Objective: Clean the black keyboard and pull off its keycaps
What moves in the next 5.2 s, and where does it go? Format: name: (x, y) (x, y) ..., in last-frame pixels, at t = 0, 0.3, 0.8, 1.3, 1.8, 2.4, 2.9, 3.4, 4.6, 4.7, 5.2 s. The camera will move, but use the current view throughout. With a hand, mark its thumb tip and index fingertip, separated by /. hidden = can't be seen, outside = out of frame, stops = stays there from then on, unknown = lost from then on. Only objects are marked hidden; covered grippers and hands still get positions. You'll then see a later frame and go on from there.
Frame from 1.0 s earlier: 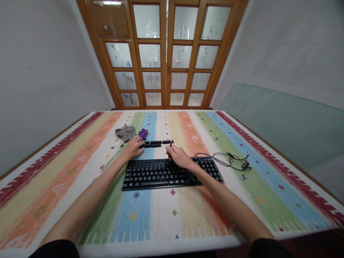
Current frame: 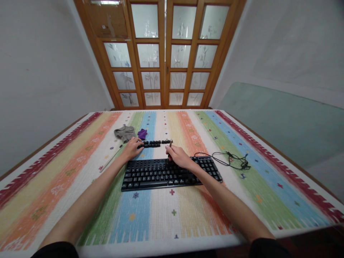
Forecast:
small metal keycap prying tool: (170, 146) (170, 146) (170, 146) (172, 144) (171, 145) (172, 145) (173, 143) (177, 143) (179, 151) (175, 154) (172, 149)
small black keycap: hidden hidden hidden hidden hidden (168, 157) (163, 158) (169, 156) (161, 145) stops
left hand: (143, 147)/(144, 146) (143, 148)/(144, 146) (143, 147)/(144, 145) (129, 147)/(133, 141) (135, 150)/(137, 147) (136, 148)/(138, 146) (162, 163)/(164, 147) (170, 165)/(171, 151) (162, 147)/(162, 146) stops
right hand: (166, 146)/(167, 155) (165, 146)/(167, 155) (166, 146)/(167, 155) (168, 143)/(167, 152) (167, 145)/(166, 153) (167, 145)/(166, 153) (169, 144)/(166, 150) (173, 144)/(170, 151) (173, 153)/(173, 159) (171, 156)/(171, 161) (168, 151)/(168, 156)

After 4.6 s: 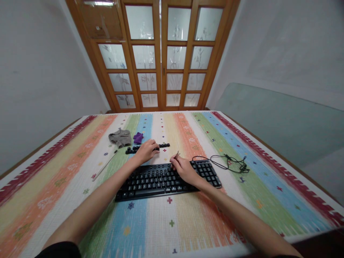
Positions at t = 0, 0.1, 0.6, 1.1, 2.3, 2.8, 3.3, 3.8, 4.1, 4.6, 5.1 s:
small metal keycap prying tool: (176, 156) (172, 160) (169, 154) (170, 150) (186, 146) (184, 148) (183, 155) (173, 158) (175, 151) (180, 148) (184, 147)
small black keycap: hidden hidden hidden hidden (172, 157) (171, 159) (162, 150) (163, 150) (162, 149) hidden hidden
left hand: (158, 152)/(159, 150) (159, 153)/(160, 151) (159, 151)/(159, 150) (159, 150)/(160, 149) (173, 161)/(172, 154) (172, 163)/(172, 159) (165, 153)/(166, 150) (163, 151)/(165, 150) (162, 151)/(163, 150) (162, 150)/(163, 149) (165, 159)/(171, 149)
right hand: (170, 159)/(171, 165) (168, 162)/(168, 167) (165, 157)/(165, 161) (166, 150)/(167, 158) (182, 145)/(177, 152) (181, 147)/(176, 154) (178, 158)/(178, 164) (168, 162)/(170, 165) (169, 152)/(172, 160) (174, 149)/(175, 157) (179, 147)/(177, 154)

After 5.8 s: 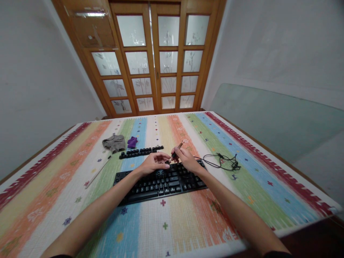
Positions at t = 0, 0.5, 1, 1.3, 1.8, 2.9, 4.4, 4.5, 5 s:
small metal keycap prying tool: (179, 147) (178, 152) (181, 152) (181, 155) (182, 155) (184, 154) (185, 154) (179, 160) (173, 166)
small black keycap: (167, 163) (164, 162) (161, 159) (161, 159) (159, 153) stops
left hand: (169, 168)/(170, 159) (166, 164)/(164, 162) (160, 161)/(162, 162) (161, 161)/(162, 161) (159, 155)/(161, 155) (158, 153)/(157, 150) (166, 164)/(167, 162) (169, 170)/(170, 168) (172, 173)/(170, 173)
right hand: (175, 148)/(171, 155) (173, 152)/(173, 160) (175, 155)/(176, 162) (175, 157)/(177, 164) (177, 158)/(178, 164) (178, 158)/(180, 165) (181, 156)/(183, 163) (177, 161)/(181, 167) (175, 173)/(178, 174)

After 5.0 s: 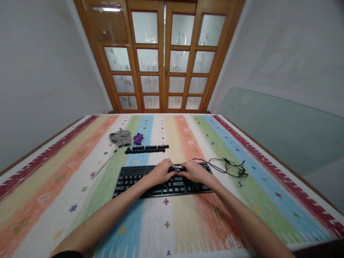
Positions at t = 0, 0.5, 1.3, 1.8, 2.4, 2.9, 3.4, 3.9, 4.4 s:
small metal keycap prying tool: (178, 166) (179, 167) (179, 166) (176, 152) (174, 147) (173, 146) (173, 146) (176, 146) (170, 156)
wide black keycap: (177, 169) (177, 170) (176, 167) (171, 153) (169, 151) stops
left hand: (176, 172)/(174, 173) (177, 171)/(175, 172) (177, 169)/(175, 167) (146, 156)/(146, 154) (122, 155)/(122, 153) stops
right hand: (179, 173)/(182, 174) (180, 172)/(181, 171) (181, 170)/(179, 168) (175, 155)/(174, 154) (173, 151)/(173, 152) (171, 152)/(172, 152) (171, 151)/(172, 152) (175, 151)/(174, 152) (168, 161)/(168, 161)

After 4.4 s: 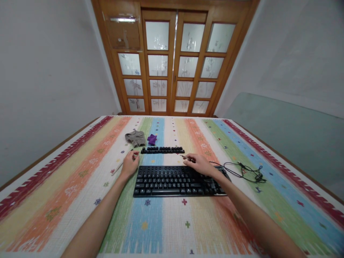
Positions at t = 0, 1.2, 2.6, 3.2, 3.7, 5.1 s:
small metal keycap prying tool: (186, 158) (187, 193) (149, 162) (144, 163) (149, 166) (146, 157)
left hand: (138, 156)/(139, 154) (137, 158)/(139, 151) (140, 169)/(140, 173) (141, 171)/(138, 178) (141, 170)/(140, 177) (142, 174)/(142, 173)
right hand: (184, 162)/(183, 163) (188, 190)/(184, 184) (144, 169)/(146, 168) (141, 170)/(143, 169) (144, 172)/(146, 171) (141, 159)/(142, 160)

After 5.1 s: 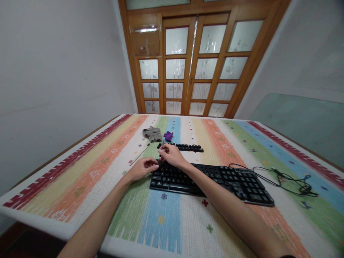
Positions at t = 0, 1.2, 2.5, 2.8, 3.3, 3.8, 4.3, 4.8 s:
small metal keycap prying tool: (163, 150) (166, 161) (176, 144) (179, 144) (180, 150) (177, 154) (166, 154) (169, 151)
black tab keycap: (158, 163) (157, 152) hidden hidden hidden hidden hidden hidden
small black keycap: hidden hidden (167, 158) (170, 158) (160, 149) stops
left hand: (160, 166)/(158, 166) (157, 154)/(158, 154) (166, 156)/(167, 150) (170, 163)/(170, 156) (162, 150)/(159, 148) (162, 154)/(163, 152) (162, 152)/(165, 151) (162, 151)/(164, 150)
right hand: (159, 152)/(159, 153) (163, 167)/(162, 165) (171, 151)/(171, 148) (173, 150)/(174, 149) (174, 156)/(174, 154) (170, 162)/(171, 160) (165, 164)/(164, 160) (166, 158)/(166, 157)

